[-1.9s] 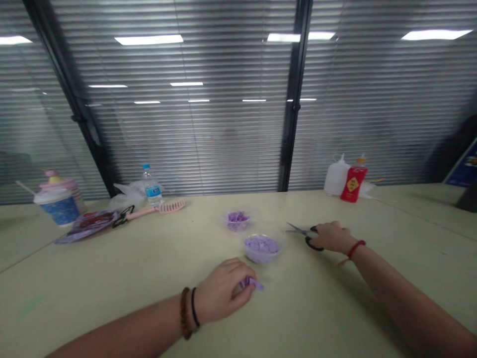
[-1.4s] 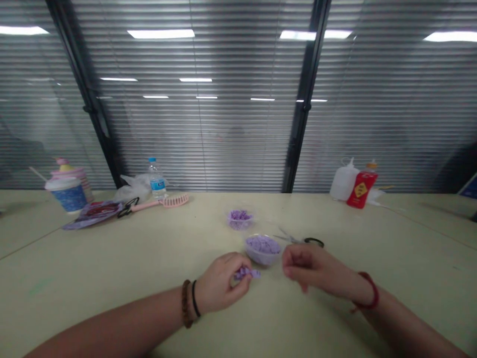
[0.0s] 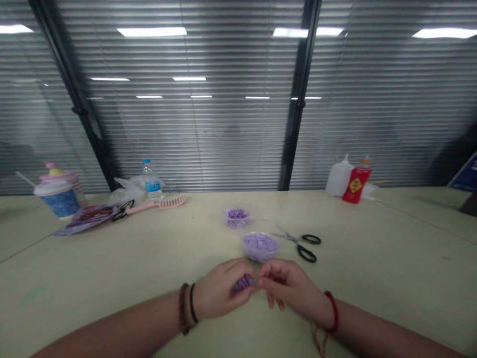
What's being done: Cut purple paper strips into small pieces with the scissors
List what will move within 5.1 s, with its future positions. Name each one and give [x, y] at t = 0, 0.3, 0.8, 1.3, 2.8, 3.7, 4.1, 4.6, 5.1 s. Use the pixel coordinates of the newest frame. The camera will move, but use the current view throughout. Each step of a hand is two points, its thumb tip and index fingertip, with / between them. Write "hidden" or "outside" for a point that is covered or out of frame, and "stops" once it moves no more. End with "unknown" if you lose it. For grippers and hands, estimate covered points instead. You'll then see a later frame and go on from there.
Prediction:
light purple paper strip: [246, 282] [247, 284] [261, 272] [261, 272] [274, 268] [265, 261] [264, 274] [248, 296] [231, 291]
left hand: [251, 288]/[256, 285] [246, 287]/[253, 289] [249, 278]/[248, 293] [251, 278]/[249, 293] [255, 284]/[253, 299] [246, 284]/[242, 304] [232, 321]/[210, 333] [260, 287]/[257, 305] [251, 266]/[246, 286]
right hand: [256, 282]/[261, 284] [259, 287]/[261, 292] [273, 265]/[276, 268] [270, 271]/[273, 270] [266, 270]/[270, 276] [279, 246]/[278, 252] [286, 244]/[286, 249] [266, 269]/[269, 276] [303, 241]/[312, 244]

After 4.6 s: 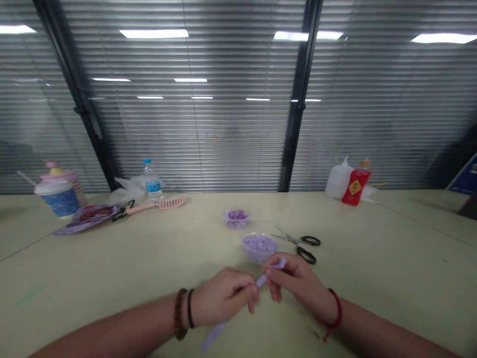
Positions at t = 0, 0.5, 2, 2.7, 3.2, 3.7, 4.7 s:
black-handled scissors: [297, 242] [296, 242] [301, 220] [282, 237] [284, 238] [283, 262] [274, 269]
light purple paper strip: [247, 296] [231, 292] [229, 266] [239, 259] [241, 259] [238, 271] [212, 291]
left hand: [259, 288]/[257, 306] [251, 267]/[246, 287] [240, 251]/[238, 271] [244, 255]/[242, 274] [243, 260]/[240, 278] [245, 253]/[246, 274] [238, 248]/[239, 259]
right hand: [266, 270]/[269, 277] [303, 242]/[311, 245] [294, 241]/[295, 227] [285, 254]/[290, 247] [288, 252]/[290, 247] [279, 285]/[298, 290] [273, 283]/[290, 298]

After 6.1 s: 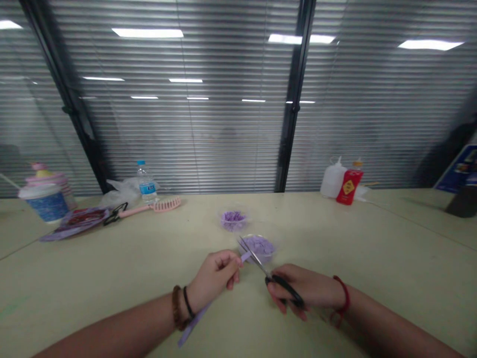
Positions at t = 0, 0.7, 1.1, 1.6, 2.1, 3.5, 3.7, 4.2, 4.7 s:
black-handled scissors: [268, 274] [268, 264] [272, 255] [272, 264] [270, 262] [270, 259] [271, 257] [264, 268] [268, 258]
light purple paper strip: [210, 301] [211, 298] [215, 289] [215, 290] [218, 291] [218, 287] [220, 281] [222, 285] [228, 269]
left hand: [243, 258]/[239, 272] [242, 257]/[238, 269] [238, 252]/[234, 264] [237, 249]/[234, 260] [242, 254]/[236, 266] [240, 254]/[235, 264] [238, 249]/[233, 260] [244, 254]/[239, 264] [239, 252]/[235, 263]
right hand: [264, 290]/[280, 306] [266, 273]/[278, 295] [268, 261]/[281, 282] [271, 268]/[283, 294] [267, 267]/[279, 290] [267, 263]/[280, 289] [268, 261]/[279, 286] [259, 280]/[276, 302] [263, 263]/[275, 287]

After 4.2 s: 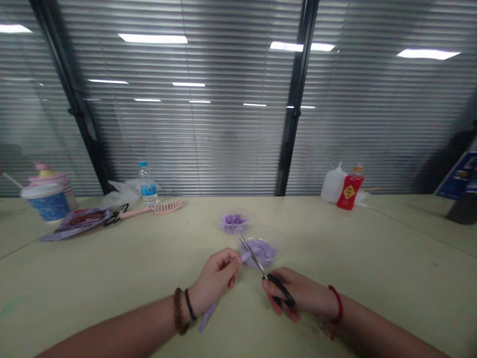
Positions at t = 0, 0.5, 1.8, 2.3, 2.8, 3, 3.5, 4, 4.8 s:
black-handled scissors: [265, 273] [268, 263] [268, 262] [267, 269] [266, 272] [269, 262] [270, 272] [268, 271] [267, 274]
light purple paper strip: [222, 289] [228, 273] [239, 259] [237, 253] [240, 262] [240, 258] [236, 252] [240, 263] [240, 256]
right hand: [259, 285]/[276, 308] [264, 268]/[275, 293] [265, 267]/[276, 293] [264, 278]/[279, 304] [262, 279]/[276, 302] [265, 268]/[276, 292] [267, 278]/[280, 305] [263, 279]/[277, 303] [263, 287]/[278, 309]

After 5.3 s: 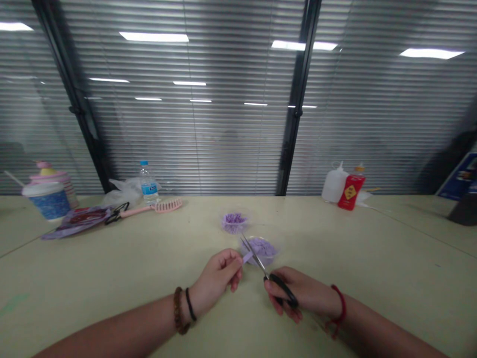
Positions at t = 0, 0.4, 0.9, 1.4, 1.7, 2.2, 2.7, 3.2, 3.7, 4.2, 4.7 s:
light purple paper strip: [245, 258] [245, 255] [236, 247] [244, 256] [244, 257] [239, 246] [244, 257] [244, 253] [237, 244] [243, 255] [243, 257]
left hand: [245, 259]/[240, 269] [244, 259]/[238, 269] [236, 250]/[232, 260] [241, 259]/[236, 267] [243, 259]/[237, 268] [238, 252]/[234, 260] [246, 259]/[239, 270] [242, 255]/[238, 266] [235, 248]/[230, 260] [240, 257]/[232, 268] [241, 259]/[233, 270]
right hand: [261, 285]/[277, 308] [261, 274]/[276, 299] [266, 271]/[276, 301] [262, 278]/[276, 304] [262, 276]/[275, 303] [265, 271]/[277, 299] [260, 293]/[278, 311] [260, 283]/[276, 304] [262, 275]/[277, 300] [258, 288]/[274, 309] [258, 290]/[275, 310]

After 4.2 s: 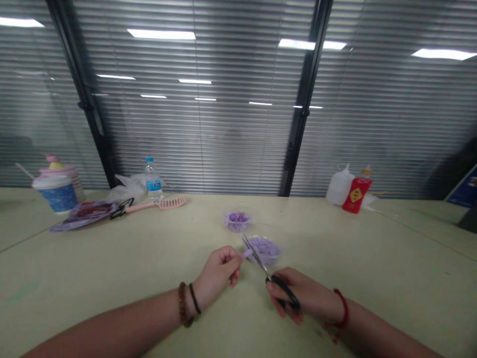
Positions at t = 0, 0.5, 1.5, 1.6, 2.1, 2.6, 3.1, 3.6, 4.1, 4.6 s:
black-handled scissors: [268, 273] [268, 276] [267, 275] [267, 274] [267, 271] [273, 260] [265, 275] [265, 274] [270, 265] [272, 260]
light purple paper strip: [247, 254] [248, 256] [244, 248] [247, 251] [248, 250] [243, 245] [247, 255] [248, 254] [250, 249] [257, 239]
left hand: [245, 255]/[236, 266] [246, 257]/[237, 268] [243, 249]/[239, 259] [245, 251]/[241, 260] [246, 252]/[242, 261] [242, 248]/[237, 259] [247, 254]/[241, 266] [248, 255]/[243, 265] [250, 253]/[248, 260] [258, 240]/[254, 249]
right hand: [262, 287]/[278, 309] [262, 289]/[279, 310] [260, 291]/[277, 307] [260, 289]/[276, 305] [262, 284]/[277, 303] [266, 268]/[278, 293] [262, 286]/[275, 311] [261, 284]/[275, 309] [264, 272]/[276, 295] [268, 267]/[278, 288]

